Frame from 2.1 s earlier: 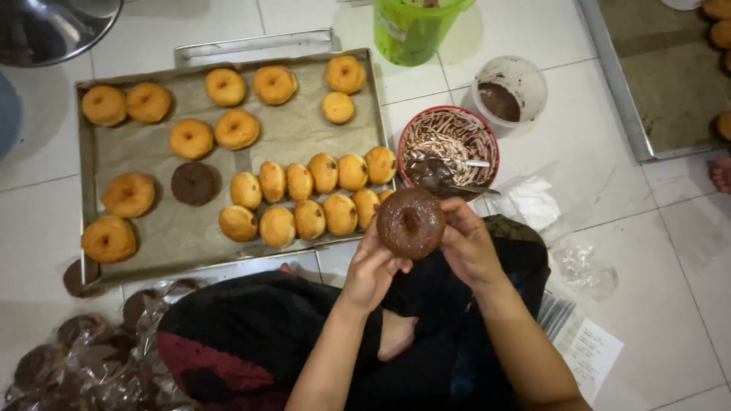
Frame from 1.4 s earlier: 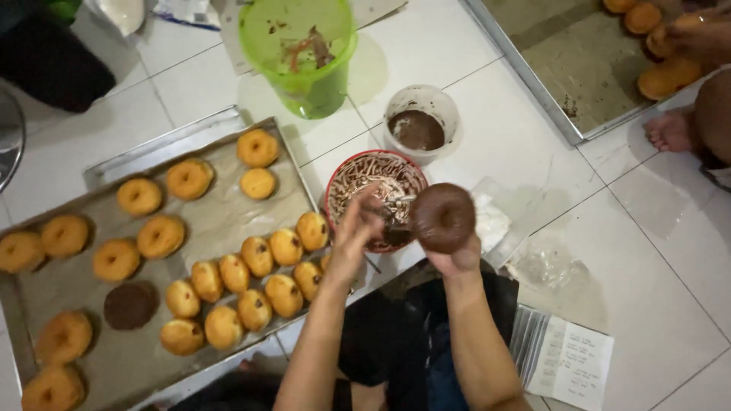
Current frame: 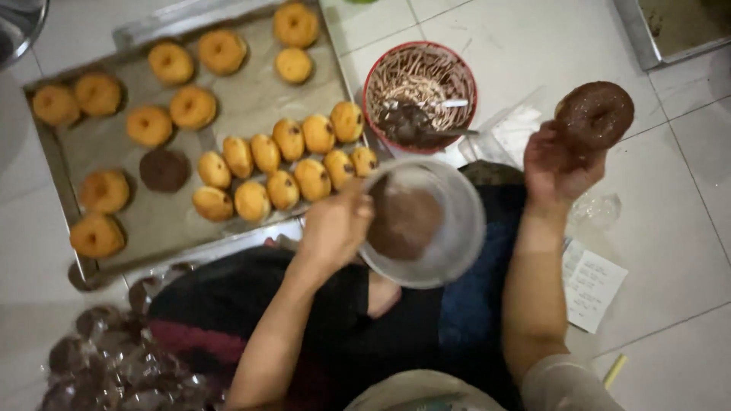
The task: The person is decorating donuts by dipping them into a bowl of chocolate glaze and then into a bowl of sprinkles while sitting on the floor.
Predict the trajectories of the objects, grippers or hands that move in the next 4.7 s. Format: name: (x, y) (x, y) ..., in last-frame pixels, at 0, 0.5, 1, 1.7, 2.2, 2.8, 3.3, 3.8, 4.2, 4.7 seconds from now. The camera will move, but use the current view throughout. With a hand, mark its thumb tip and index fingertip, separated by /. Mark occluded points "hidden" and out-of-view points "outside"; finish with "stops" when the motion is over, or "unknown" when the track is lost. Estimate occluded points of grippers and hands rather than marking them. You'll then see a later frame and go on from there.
chocolate-glazed ring donut: (595, 115) (499, 241) (394, 253) (400, 253) (397, 255) (402, 250) (400, 258) (404, 259) (401, 247) (422, 241)
clear plastic tub of chocolate sprinkles: (418, 223) (406, 253) (416, 253) (412, 252) stops
left hand: (363, 206)/(361, 193) (366, 218)/(363, 223) (396, 205)/(397, 206) (392, 202)/(396, 209) stops
right hand: (594, 138)/(582, 114) (527, 244)/(519, 207) (393, 252)/(381, 250) (415, 249)/(386, 249) (406, 272)/(397, 259) (417, 254)/(398, 239) (414, 261)/(391, 264) (411, 266)/(412, 270) (415, 250)/(394, 240) (436, 228)/(399, 223)

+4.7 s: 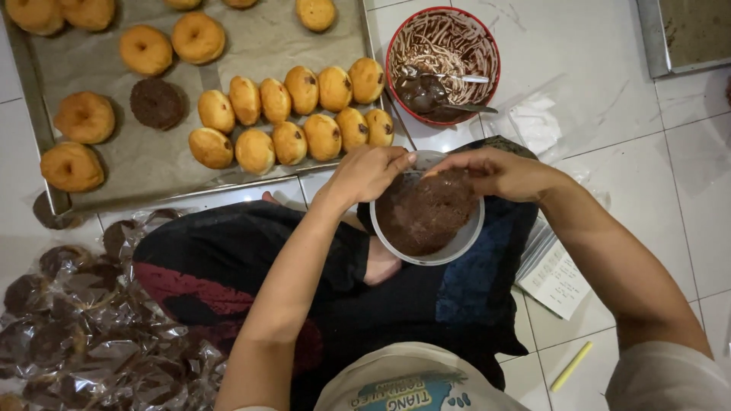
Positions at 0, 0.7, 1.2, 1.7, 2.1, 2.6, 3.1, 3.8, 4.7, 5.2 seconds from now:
chocolate-glazed ring donut: (443, 199) (404, 207) (433, 203) (427, 204) (424, 215) (419, 220) (438, 205) (447, 199) (414, 202) (449, 202)
right hand: (459, 187)/(422, 178) (403, 219)/(405, 209) (449, 195)/(429, 186) (439, 201)/(420, 193) (426, 223)/(423, 224) (440, 217)/(419, 205) (462, 200)/(435, 180) (468, 187)/(440, 180) (431, 198)/(415, 202) (471, 192)/(442, 170)

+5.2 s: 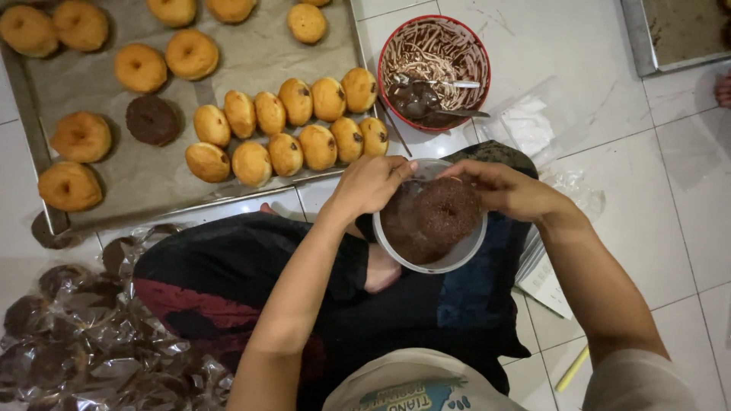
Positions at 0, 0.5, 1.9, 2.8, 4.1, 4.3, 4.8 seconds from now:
chocolate-glazed ring donut: (447, 208) (455, 202) (462, 211) (444, 210) outside outside outside
clear plastic tub of chocolate sprinkles: (431, 216) (432, 217) (431, 220) (427, 222) outside outside outside
left hand: (414, 162)/(410, 182) (417, 163)/(413, 181) (417, 165)/(414, 183) (412, 169)/(411, 181) outside outside outside
right hand: (467, 198)/(438, 177) (483, 205)/(449, 169) (477, 205)/(452, 180) (453, 201)/(426, 204) (611, 7)/outside (596, 25)/outside (564, 17)/outside

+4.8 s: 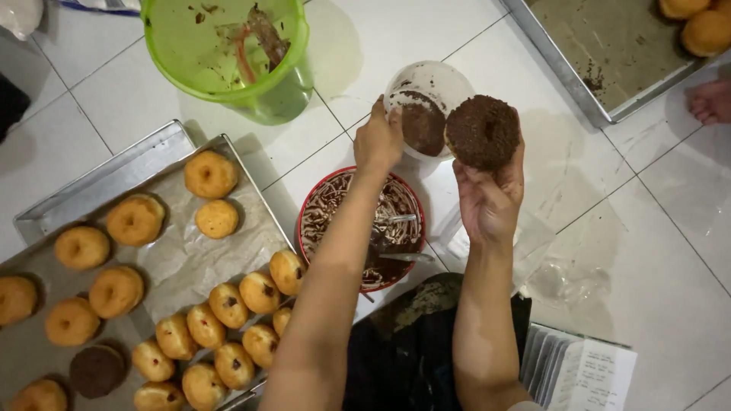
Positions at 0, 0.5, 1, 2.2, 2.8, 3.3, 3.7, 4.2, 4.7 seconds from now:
chocolate-glazed ring donut: (483, 132) (482, 128) (377, 164) (305, 174) (137, 393) outside stops
left hand: (396, 111)/(382, 104) (283, 220)/(271, 193) outside outside outside outside outside outside outside/(185, 380)
right hand: (468, 167)/(512, 117) (486, 149)/(540, 119) (398, 182)/(417, 140) (351, 165)/(347, 131) (159, 379)/(139, 356) outside/(90, 401) (277, 334)/(266, 295) (262, 371)/(245, 331) outside/(222, 399)

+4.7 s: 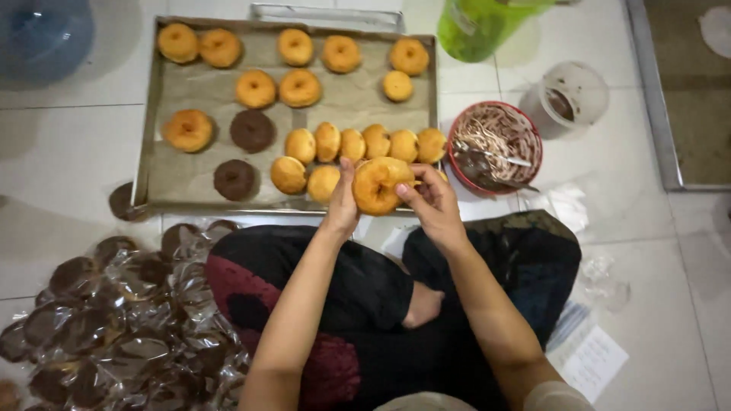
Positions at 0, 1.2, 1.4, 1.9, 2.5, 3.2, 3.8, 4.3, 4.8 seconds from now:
golden ring donut: (383, 185) (387, 184) (383, 184) (368, 205) (348, 204) (358, 191) (360, 184) (372, 186) (360, 195)
chocolate-coated metal spoon: (506, 183) (506, 183) (506, 183) (506, 183) (490, 174) (491, 174) (501, 170) (502, 182) (510, 157)
left hand: (350, 151)/(373, 147) (368, 181)/(363, 175) (353, 175)/(369, 161) (320, 176)/(374, 157) (315, 179)/(349, 175) (333, 169)/(368, 164) (354, 175)/(351, 165) (331, 170)/(357, 155) (325, 170)/(362, 166)
right hand: (400, 187)/(401, 168) (390, 198)/(411, 161) (392, 195)/(392, 179) (357, 235)/(382, 173) (490, 168)/(495, 158) (501, 179)/(493, 175) (517, 172)/(509, 170) (521, 181)/(514, 179) (528, 175)/(521, 175)

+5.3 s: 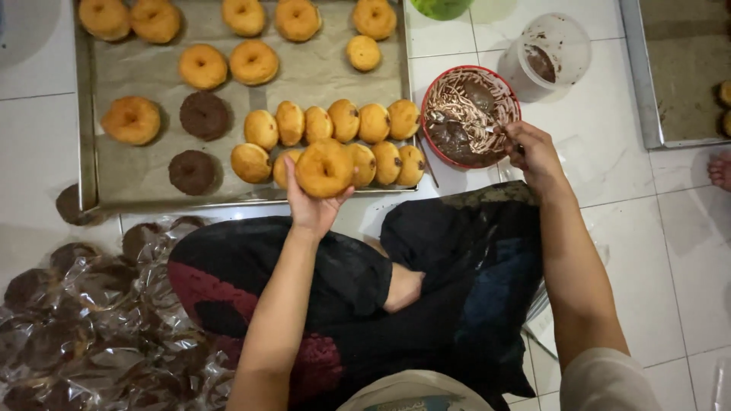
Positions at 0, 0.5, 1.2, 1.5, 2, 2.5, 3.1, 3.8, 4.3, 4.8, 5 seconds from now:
golden ring donut: (324, 168) (327, 171) (325, 174) (326, 172) (321, 170) (341, 172) (340, 171) (319, 164) (336, 175) (307, 177) (321, 181)
chocolate-coated metal spoon: (492, 114) (486, 99) (351, 173) (347, 186) (369, 180) (352, 173) (349, 173) (378, 173) (356, 173) (380, 180) (350, 179)
left hand: (285, 155)/(330, 152) (288, 152)/(330, 150) (285, 153)/(327, 141) (281, 153)/(317, 137) (279, 153)/(324, 139) (303, 151)/(335, 141) (301, 149)/(340, 146) (281, 150)/(323, 144) (294, 156)/(322, 140) (269, 158)/(308, 156) (278, 154)/(303, 182)
right hand: (509, 128)/(504, 128) (500, 126)/(494, 117) (388, 174)/(380, 170) (386, 185)/(381, 183) (403, 178)/(395, 177) (382, 174)/(373, 173) (377, 178)/(374, 173) (406, 185)/(403, 180) (381, 186)/(378, 181) (403, 188)/(399, 182) (380, 188)/(376, 182)

